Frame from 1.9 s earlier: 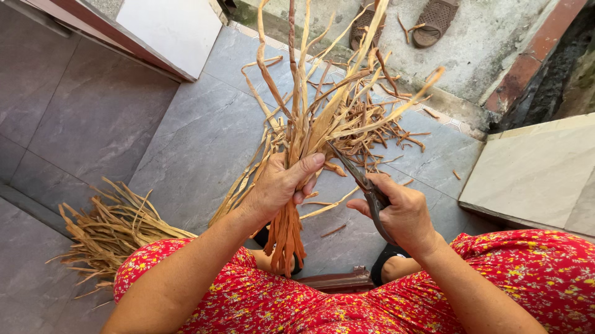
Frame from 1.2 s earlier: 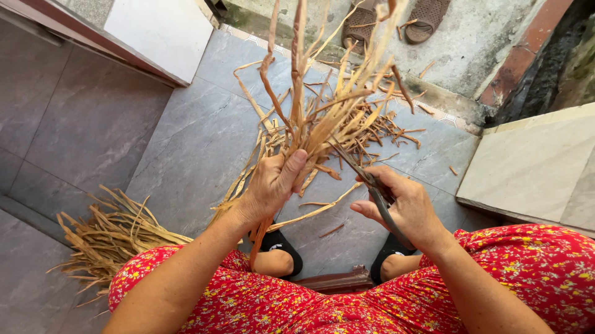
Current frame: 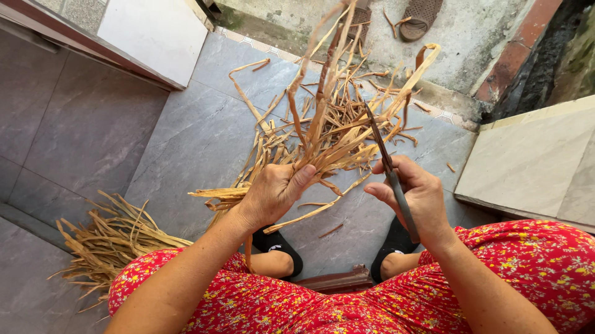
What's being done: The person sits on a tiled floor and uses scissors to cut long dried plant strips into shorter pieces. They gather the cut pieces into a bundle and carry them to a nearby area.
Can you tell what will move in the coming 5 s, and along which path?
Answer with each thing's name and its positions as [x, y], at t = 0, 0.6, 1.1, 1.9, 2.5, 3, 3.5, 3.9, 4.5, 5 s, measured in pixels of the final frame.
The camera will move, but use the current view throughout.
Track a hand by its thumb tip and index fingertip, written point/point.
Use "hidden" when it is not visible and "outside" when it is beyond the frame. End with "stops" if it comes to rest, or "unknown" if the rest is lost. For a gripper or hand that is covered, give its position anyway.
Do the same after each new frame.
black metal scissors: [390, 169] [371, 179] [378, 177] [389, 170] [382, 166] [396, 166] [387, 165] [384, 162] [404, 155] [427, 146]
thick bundle of dried plant strips: [307, 160] [304, 156] [300, 158] [302, 171] [299, 168] [302, 167] [293, 165] [296, 171] [295, 183] [243, 158]
left hand: [312, 168]/[304, 186] [307, 162]/[301, 182] [306, 163]/[300, 178] [313, 179]/[309, 174] [311, 179]/[307, 152] [308, 175]/[308, 158] [297, 176]/[294, 175] [303, 181]/[301, 176] [301, 196]/[302, 189] [238, 160]/[236, 182]
right hand: [367, 188]/[377, 172] [354, 203]/[370, 174] [359, 199]/[372, 173] [370, 193]/[380, 171] [368, 187]/[390, 161] [374, 185]/[390, 162] [373, 182]/[371, 166] [375, 177]/[371, 177] [383, 170]/[387, 156] [428, 156]/[402, 146]

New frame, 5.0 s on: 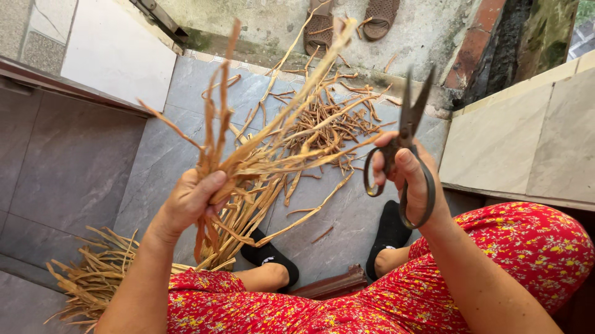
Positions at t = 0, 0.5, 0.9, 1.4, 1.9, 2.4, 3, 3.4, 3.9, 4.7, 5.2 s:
black metal scissors: [404, 141] [385, 142] [375, 148] [373, 155] [379, 143] [378, 145] [358, 152] [369, 163] [353, 164] [344, 165] [356, 160]
thick bundle of dried plant strips: [225, 172] [198, 176] [199, 180] [197, 179] [199, 189] [193, 175] [206, 175] [198, 162] [223, 172] [182, 155] [186, 158]
left hand: [220, 174]/[221, 196] [192, 183]/[206, 194] [197, 188]/[204, 204] [192, 188]/[202, 195] [191, 195]/[202, 206] [187, 178]/[204, 191] [202, 181]/[217, 194] [189, 161]/[215, 176] [221, 172]/[219, 201] [167, 155]/[207, 155] [176, 157]/[213, 165]
right hand: [406, 152]/[382, 143] [391, 146]/[365, 144] [374, 161]/[357, 154] [364, 169]/[358, 168] [395, 145]/[358, 148] [381, 156]/[361, 162] [352, 162]/[345, 167] [363, 167]/[350, 171] [346, 175]/[336, 174] [347, 172]/[330, 176] [350, 164]/[342, 173]

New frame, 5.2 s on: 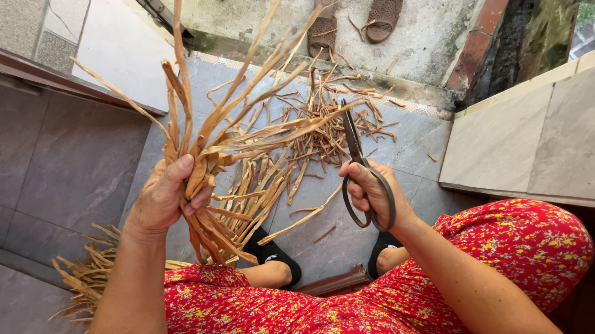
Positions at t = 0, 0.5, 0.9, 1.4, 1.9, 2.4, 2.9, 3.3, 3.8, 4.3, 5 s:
black metal scissors: [359, 162] [341, 161] [344, 162] [322, 162] [327, 156] [322, 160] [399, 114] [397, 116] [405, 105] [404, 130] [408, 98]
thick bundle of dried plant strips: [193, 156] [196, 154] [193, 145] [220, 148] [236, 121] [294, 87] [375, 106] [358, 99] outside [155, 294] hidden
left hand: [184, 155]/[219, 164] [186, 156]/[224, 163] [176, 142]/[223, 145] [210, 148]/[247, 157] [224, 118]/[261, 122] [318, 121]/[302, 75] [355, 172]/[345, 126] [331, 160]/[330, 136] [41, 195]/[8, 184] [200, 291]/[173, 312] [239, 248]/[208, 251]
right hand: [353, 166]/[345, 175] [351, 162]/[326, 173] [350, 165]/[330, 178] [327, 166]/[308, 176] [310, 181]/[314, 157] [294, 164]/[301, 129] [377, 91]/[379, 86] [394, 84]/[381, 91] [389, 95]/[384, 94] [391, 105]/[387, 108] [394, 105]/[389, 97]

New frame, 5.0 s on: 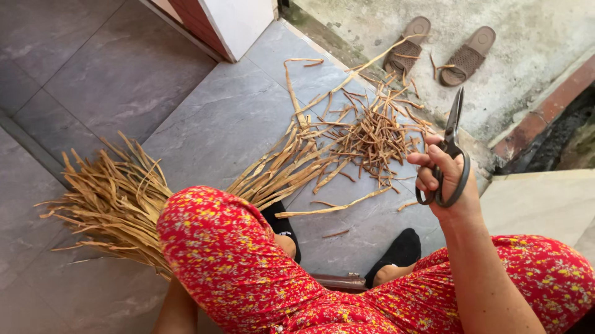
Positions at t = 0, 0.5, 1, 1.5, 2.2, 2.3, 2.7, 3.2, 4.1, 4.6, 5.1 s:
black metal scissors: [449, 148] [450, 146] [438, 151] [436, 148] [434, 147] [434, 146] [425, 149] [422, 149] [415, 152] [383, 176] [333, 173]
thin bundle of dried plant strips: [274, 172] [274, 172] [274, 172] [270, 158] [245, 124] [253, 119] [264, 122] [251, 141] [210, 133] [208, 121] [202, 135]
left hand: [215, 222]/[182, 213] [216, 228]/[194, 220] [248, 196]/[238, 185] [253, 188]/[252, 177] [235, 144]/[232, 141] [254, 134]/[256, 131] [276, 130]/[276, 126] [249, 160]/[254, 151] [182, 169]/[174, 159] [211, 156]/[205, 149] [198, 178]/[205, 160]
right hand: [435, 150]/[431, 140] [437, 146]/[433, 137] [425, 151]/[422, 143] [423, 148]/[421, 141] [421, 147]/[419, 139] [420, 147]/[418, 138] [411, 151]/[410, 142] [408, 151]/[407, 142] [404, 151]/[402, 143] [365, 173]/[364, 159] [321, 176]/[325, 176]

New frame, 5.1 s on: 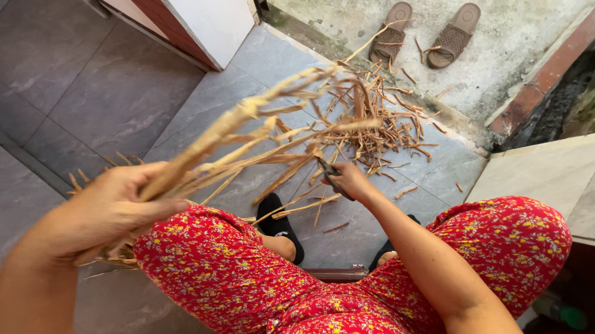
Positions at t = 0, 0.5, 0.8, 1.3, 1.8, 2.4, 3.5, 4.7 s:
black metal scissors: [333, 174] [331, 182] [337, 190] [326, 181] [350, 161] [351, 185] [309, 221] [348, 184]
thin bundle of dried plant strips: [191, 160] [139, 139] [32, 97] [161, 45] [224, 138] [345, 156] [285, 147] [251, 129]
left hand: [184, 206]/[193, 185] [122, 196]/[126, 180] outside/[3, 131] [190, 85]/[176, 71] [226, 168]/[221, 165] [329, 204]/[319, 189] [285, 90]/[301, 100] [250, 102]/[275, 115]
right hand: [321, 180]/[325, 178] [324, 185]/[328, 186] [334, 199]/[347, 206] [324, 186]/[326, 188] [329, 161]/[332, 162] [331, 169]/[337, 160] [293, 224]/[304, 212] [330, 203]/[344, 168]

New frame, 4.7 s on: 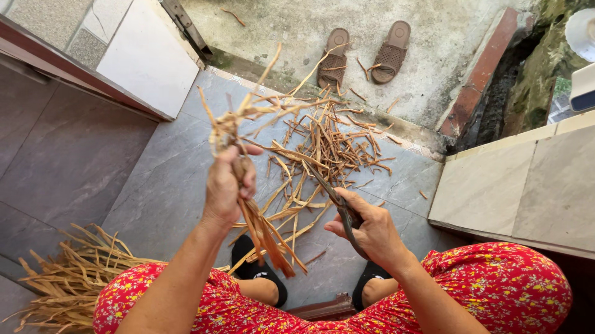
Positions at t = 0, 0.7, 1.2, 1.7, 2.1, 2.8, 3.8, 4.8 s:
black metal scissors: [342, 206] [342, 204] [343, 201] [337, 208] [340, 206] [346, 206] [339, 207] [356, 191]
thin bundle of dried plant strips: [238, 172] [286, 182] [277, 174] [281, 173] [274, 174] [285, 183] [239, 156] [267, 179]
left hand: [232, 147]/[259, 153] [292, 171]/[313, 182] [284, 167]/[298, 169] [292, 170]/[299, 182] [286, 170]/[298, 173] [298, 191]/[307, 188] [252, 160]/[260, 144] [280, 188]/[290, 175]
right hand: [327, 229]/[336, 191] [329, 226]/[339, 193] [330, 224]/[340, 193] [324, 230]/[332, 201] [326, 230]/[332, 208] [331, 218]/[332, 199] [332, 228]/[327, 211] [353, 204]/[343, 194]

